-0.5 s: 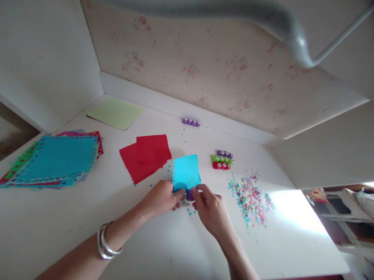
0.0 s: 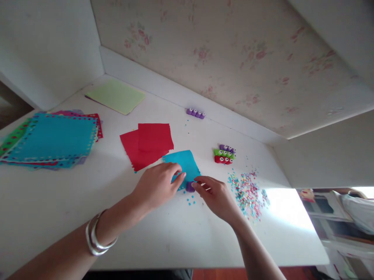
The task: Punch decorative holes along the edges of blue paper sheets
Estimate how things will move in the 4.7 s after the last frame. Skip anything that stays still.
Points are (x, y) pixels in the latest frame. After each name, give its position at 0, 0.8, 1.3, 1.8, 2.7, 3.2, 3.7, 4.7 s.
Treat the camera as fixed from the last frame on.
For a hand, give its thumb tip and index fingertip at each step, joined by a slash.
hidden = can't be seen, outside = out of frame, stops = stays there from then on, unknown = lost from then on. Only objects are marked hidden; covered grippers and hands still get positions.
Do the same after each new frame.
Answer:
purple craft punch: (191, 187) (190, 187) (191, 186) (191, 185) (197, 198) (227, 156) (219, 146) (218, 146)
left hand: (185, 177)/(179, 178) (181, 179)/(184, 171) (181, 179)/(184, 171) (183, 179)/(187, 171) (181, 176)/(185, 172) (180, 175)/(184, 171) (180, 174)/(185, 171) (171, 163)/(170, 151)
right hand: (196, 184)/(193, 184) (192, 185)/(201, 194) (192, 184)/(202, 193) (191, 185)/(202, 192) (198, 194)/(201, 193) (228, 160)/(223, 151) (225, 147)/(216, 146) (206, 120)/(201, 116)

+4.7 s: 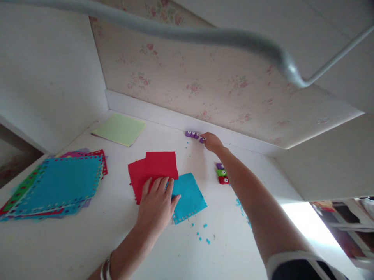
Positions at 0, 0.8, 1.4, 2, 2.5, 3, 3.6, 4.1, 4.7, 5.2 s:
purple craft punch: (202, 140) (222, 203) (213, 209) (213, 206) (212, 206) (212, 207) (208, 210) (206, 209) (206, 210) (214, 213)
left hand: (176, 193)/(174, 180) (187, 207)/(189, 197) (190, 213)/(197, 201) (187, 214)/(198, 206) (189, 214)/(199, 205) (189, 215)/(201, 205) (194, 222)/(200, 208) (200, 230)/(199, 211) (199, 230)/(199, 212) (214, 234)/(211, 205)
right hand: (205, 141)/(200, 137) (228, 200)/(221, 194) (213, 214)/(211, 204) (213, 211)/(212, 201) (212, 211)/(211, 201) (211, 211)/(210, 202) (212, 202)/(209, 203) (207, 203)/(219, 215) (206, 203)/(222, 218) (206, 203)/(222, 220)

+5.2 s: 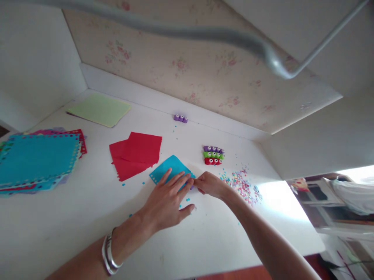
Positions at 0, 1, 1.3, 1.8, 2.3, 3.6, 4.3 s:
blue paper sheet: (172, 172) (176, 173) (175, 174) (172, 173) (175, 177) (171, 176) (173, 185)
purple craft punch: (193, 185) (199, 183) (208, 170) (197, 164) (225, 142) (221, 146) (221, 146)
purple craft punch: (185, 120) (185, 120) (185, 120) (185, 120) (185, 120) (185, 120) (197, 164)
left hand: (193, 204)/(193, 180) (179, 193)/(180, 178) (179, 192)/(179, 178) (179, 187)/(180, 181) (173, 183)/(177, 182) (167, 176)/(159, 162) (164, 180)/(167, 173)
right hand: (189, 179)/(203, 193) (202, 183)/(198, 182) (211, 171)/(208, 168) (202, 169)/(199, 164) (229, 141)/(226, 141) (180, 121)/(182, 118) (201, 167)/(199, 160)

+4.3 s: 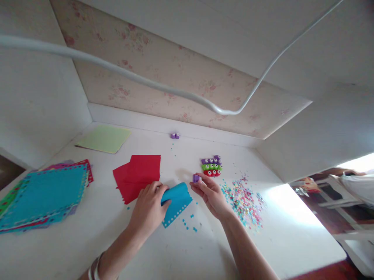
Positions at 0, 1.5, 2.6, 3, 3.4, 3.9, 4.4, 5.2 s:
blue paper sheet: (176, 202) (178, 191) (181, 206) (180, 199) stops
purple craft punch: (196, 179) (198, 186) (195, 200) (194, 205) (194, 211) stops
left hand: (167, 198)/(169, 191) (177, 192)/(172, 193) (178, 203)/(174, 190) (184, 208)/(181, 192) (180, 213)/(183, 201) (179, 213)/(184, 204) stops
right hand: (200, 182)/(197, 175) (203, 187)/(199, 183) (194, 202)/(192, 201) (196, 206)/(191, 203) (198, 208)/(197, 210) (199, 208)/(198, 210) (196, 209)/(198, 211) (195, 209)/(207, 217)

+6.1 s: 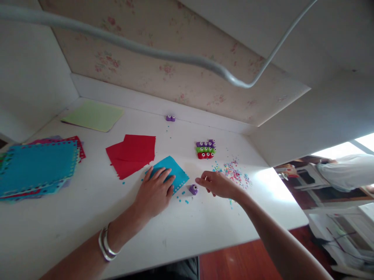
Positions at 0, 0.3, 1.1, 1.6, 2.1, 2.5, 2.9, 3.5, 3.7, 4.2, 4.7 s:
purple craft punch: (193, 190) (194, 190) (208, 139) stops
purple craft punch: (173, 118) (173, 118) (173, 118) (173, 118) (173, 118) (177, 124) (193, 159) (194, 171) (193, 171) stops
left hand: (173, 185)/(176, 178) (171, 182)/(173, 174) (170, 180)/(172, 172) (170, 180)/(172, 172) (160, 170)/(156, 160) (158, 171)/(152, 160) (160, 172)/(160, 165) (171, 171)/(165, 172) stops
right hand: (196, 182)/(202, 188) (194, 188)/(198, 196) (210, 139)/(207, 138) (211, 133)/(208, 132) (171, 122)/(171, 117) (174, 123)/(175, 123) (192, 155)/(190, 155) (195, 173)/(193, 169) (194, 173)/(193, 169) (192, 173)/(191, 168) (191, 174)/(191, 169)

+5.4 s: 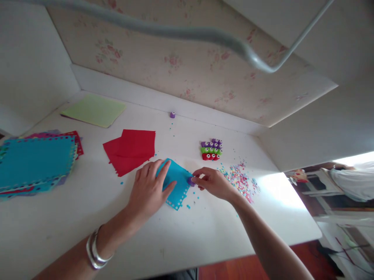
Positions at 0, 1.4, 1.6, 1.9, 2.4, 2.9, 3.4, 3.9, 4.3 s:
blue paper sheet: (175, 182) (173, 179) (173, 180) (170, 176) (167, 174) (168, 173) (166, 175) (167, 181) (166, 180)
purple craft punch: (192, 180) (192, 181) (193, 184) (200, 187) (205, 165) (212, 138) (210, 140) hidden hidden
left hand: (174, 181)/(171, 163) (178, 189)/(179, 177) (178, 188)/(178, 177) (174, 184)/(173, 173) (169, 179)/(170, 170) (169, 178)/(170, 169) (161, 172)/(155, 160) (159, 176)/(156, 159) (158, 175)/(157, 160)
right hand: (194, 179)/(193, 178) (192, 180)/(196, 182) (193, 181)/(198, 183) (203, 180)/(203, 184) (209, 165)/(206, 162) (213, 136)/(212, 136) (212, 133)/(208, 132) (179, 119)/(171, 110) (177, 119)/(175, 119)

